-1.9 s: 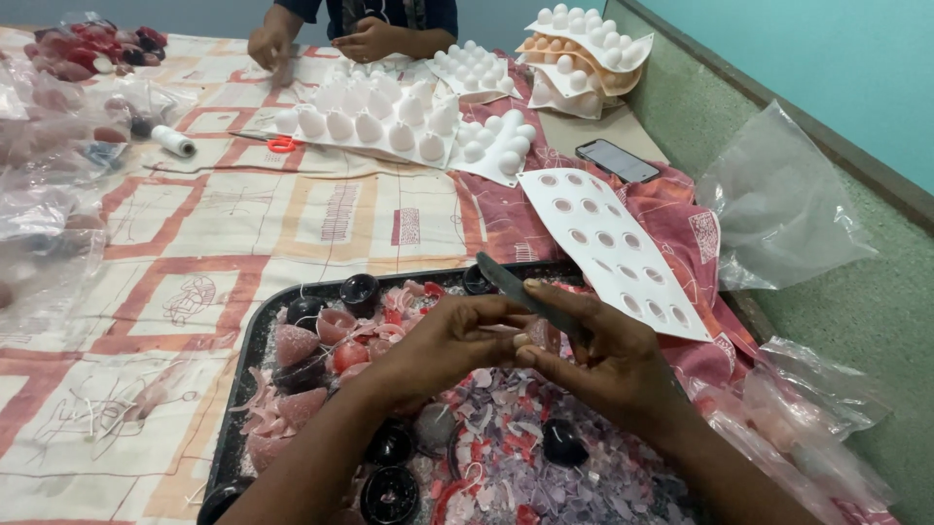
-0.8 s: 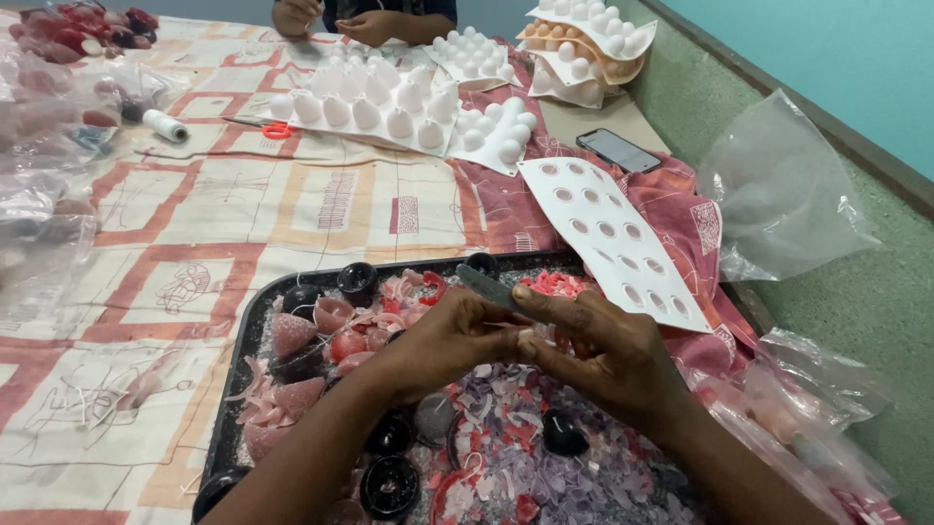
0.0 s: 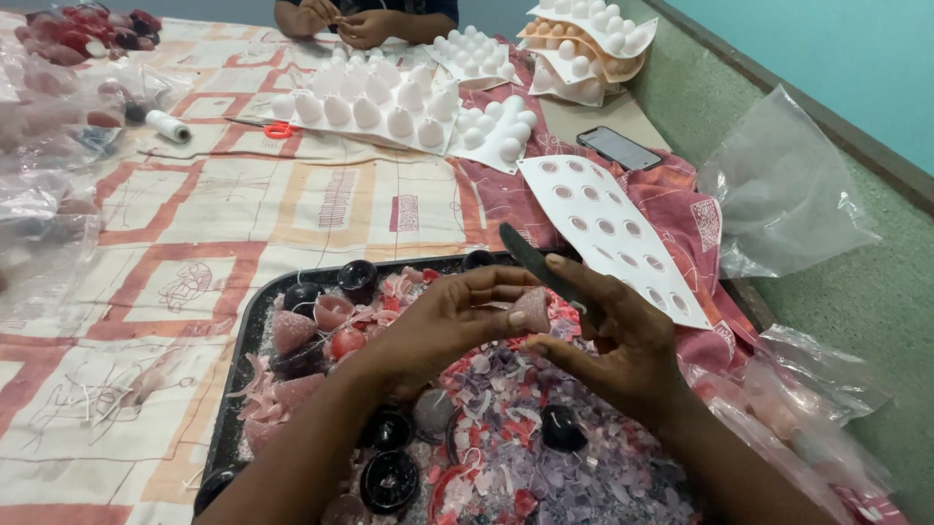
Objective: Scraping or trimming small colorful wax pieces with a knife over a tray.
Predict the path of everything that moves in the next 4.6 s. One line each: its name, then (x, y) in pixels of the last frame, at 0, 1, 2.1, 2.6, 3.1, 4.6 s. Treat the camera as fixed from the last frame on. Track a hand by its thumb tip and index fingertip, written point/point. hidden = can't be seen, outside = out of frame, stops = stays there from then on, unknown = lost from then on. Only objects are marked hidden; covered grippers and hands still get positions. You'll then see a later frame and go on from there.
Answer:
dark-bladed knife: (560, 286) (544, 290) (519, 320) (525, 301) (508, 322) (534, 292)
pink strawberry-shaped wax candle: (531, 311) (537, 319) hidden (508, 272) (487, 264) (544, 323)
left hand: (525, 318)/(539, 286) (525, 314)/(548, 304) (531, 324)/(557, 307) (499, 267)/(514, 260) (477, 250)/(484, 247) (528, 319)/(543, 321)
right hand: (531, 358)/(555, 268) (527, 351)/(547, 267) (528, 358)/(514, 309) (534, 341)/(535, 289) (532, 343)/(519, 300) (538, 348)/(545, 273)

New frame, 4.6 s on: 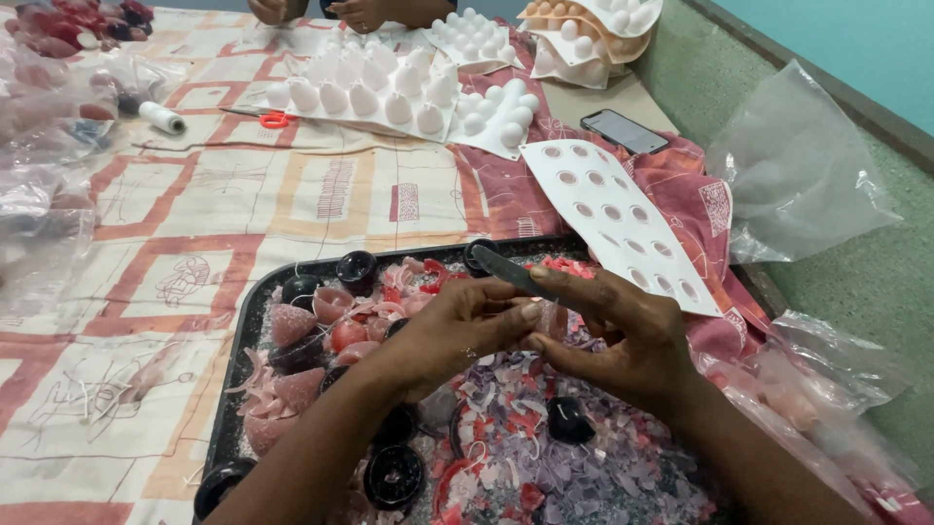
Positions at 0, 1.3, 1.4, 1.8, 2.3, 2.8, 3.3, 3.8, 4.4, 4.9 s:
dark-bladed knife: (537, 289) (518, 288) (525, 280) (523, 272) (498, 221) (480, 210) (501, 204) (473, 229) (486, 228) (487, 223)
pink strawberry-shaped wax candle: (547, 319) (502, 263) (486, 263) (480, 273) (459, 251) (444, 232) (441, 236) (454, 242) (470, 247) (484, 250)
left hand: (531, 316)/(547, 318) (500, 275)/(507, 247) (491, 267)/(495, 250) (485, 266)/(488, 252) (472, 258)/(468, 225) (448, 235)/(451, 211) (446, 238)/(449, 213) (458, 251)/(462, 213) (463, 257)/(477, 218) (467, 259)/(489, 223)
right hand: (541, 345)/(547, 269) (526, 337)/(524, 278) (524, 327)/(525, 265) (540, 291)/(534, 253) (510, 232)/(504, 209) (491, 224)/(470, 186) (501, 218)/(487, 175) (460, 246)/(454, 200) (462, 276)/(463, 192) (467, 266)/(464, 194)

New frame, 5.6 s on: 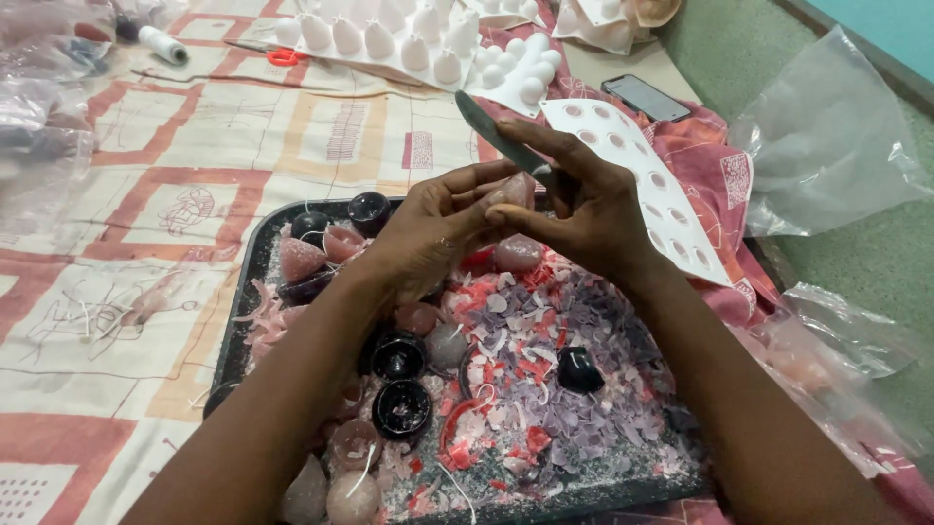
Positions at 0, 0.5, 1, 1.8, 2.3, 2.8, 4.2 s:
dark-bladed knife: (531, 163) (524, 166) (507, 173) (537, 162) (511, 176) (521, 160) (502, 168)
left hand: (499, 199)/(516, 168) (496, 192)/(524, 176) (497, 193)/(519, 194) (497, 188)/(513, 164) (493, 193)/(517, 181) (498, 195)/(523, 167) (490, 191)/(510, 173)
right hand: (500, 218)/(509, 130) (495, 225)/(504, 130) (491, 217)/(490, 144) (500, 221)/(523, 119) (492, 216)/(495, 137) (495, 211)/(505, 124) (480, 207)/(490, 141)

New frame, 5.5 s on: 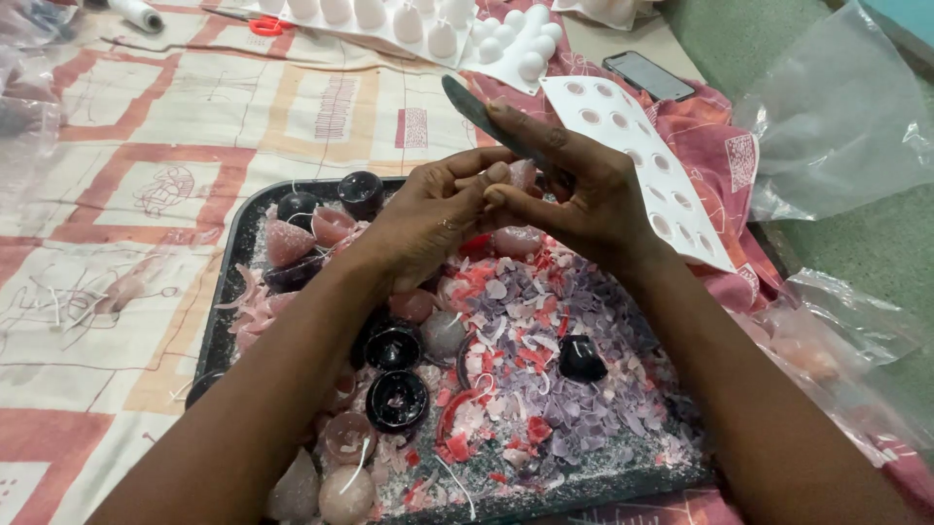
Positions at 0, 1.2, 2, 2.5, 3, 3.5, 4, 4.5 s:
dark-bladed knife: (522, 146) (535, 143) (527, 139) (503, 162) (501, 159) (523, 129) (501, 154) (529, 137)
pink strawberry-shaped wax candle: (520, 178) (516, 173) (518, 170) (490, 175) (489, 178) (521, 164) (498, 172) (515, 159)
left hand: (499, 172)/(522, 153) (495, 166)/(520, 150) (492, 168)/(519, 145) (486, 168)/(511, 149) (484, 172)/(508, 152) (483, 166)/(510, 132) (485, 169)/(512, 134) (482, 161)/(505, 131)
right hand: (495, 199)/(506, 106) (498, 200)/(517, 100) (497, 191)/(516, 100) (495, 190)/(490, 136) (494, 190)/(500, 123) (494, 190)/(519, 95) (493, 180)/(488, 119) (493, 196)/(518, 98)

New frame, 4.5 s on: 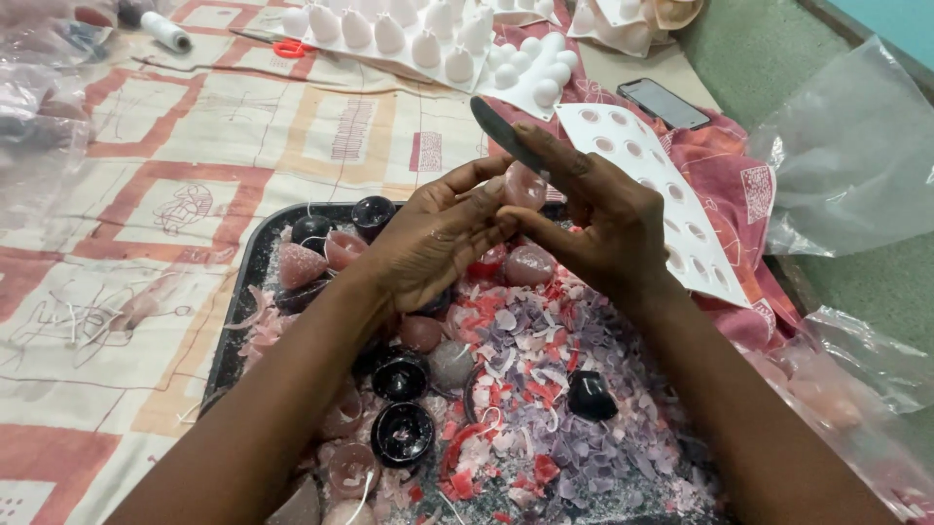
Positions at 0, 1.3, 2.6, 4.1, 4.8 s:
dark-bladed knife: (540, 166) (524, 167) (501, 197) (497, 191) (480, 201)
pink strawberry-shaped wax candle: (525, 185) (507, 188) hidden (507, 212) (511, 204)
left hand: (493, 188)/(516, 158) (489, 178)/(510, 163) (490, 192)/(510, 202) stops
right hand: (504, 222)/(530, 129) (492, 219)/(514, 130) (490, 218)/(483, 170) (489, 216)/(483, 158) (475, 236)/(467, 188)

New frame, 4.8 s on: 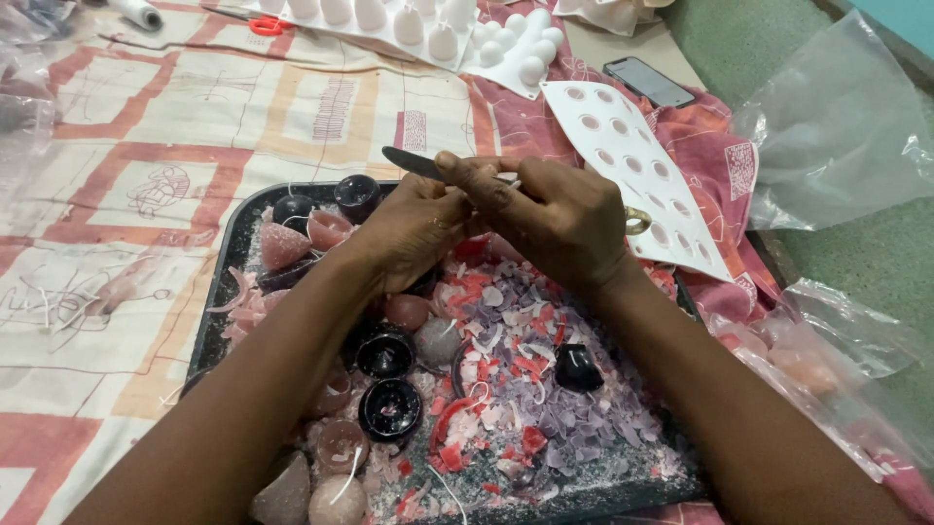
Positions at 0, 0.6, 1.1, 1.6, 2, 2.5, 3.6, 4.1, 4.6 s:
dark-bladed knife: (470, 179) (533, 132) (492, 179) (502, 173) (527, 145) (492, 177) (522, 143) (517, 155) (506, 156)
left hand: (485, 178)/(507, 183) (493, 175)/(519, 144) (481, 179)/(501, 184) (487, 182)/(505, 180) (488, 178)/(511, 147) (486, 181)/(504, 178) (488, 181)/(505, 147) stops
right hand: (465, 216)/(456, 165) (498, 199)/(530, 89) (486, 202)/(471, 152) (490, 197)/(487, 133) (487, 202)/(514, 102) (485, 196)/(476, 143) (483, 200)/(508, 106) (486, 201)/(500, 112) (487, 201)/(488, 130)

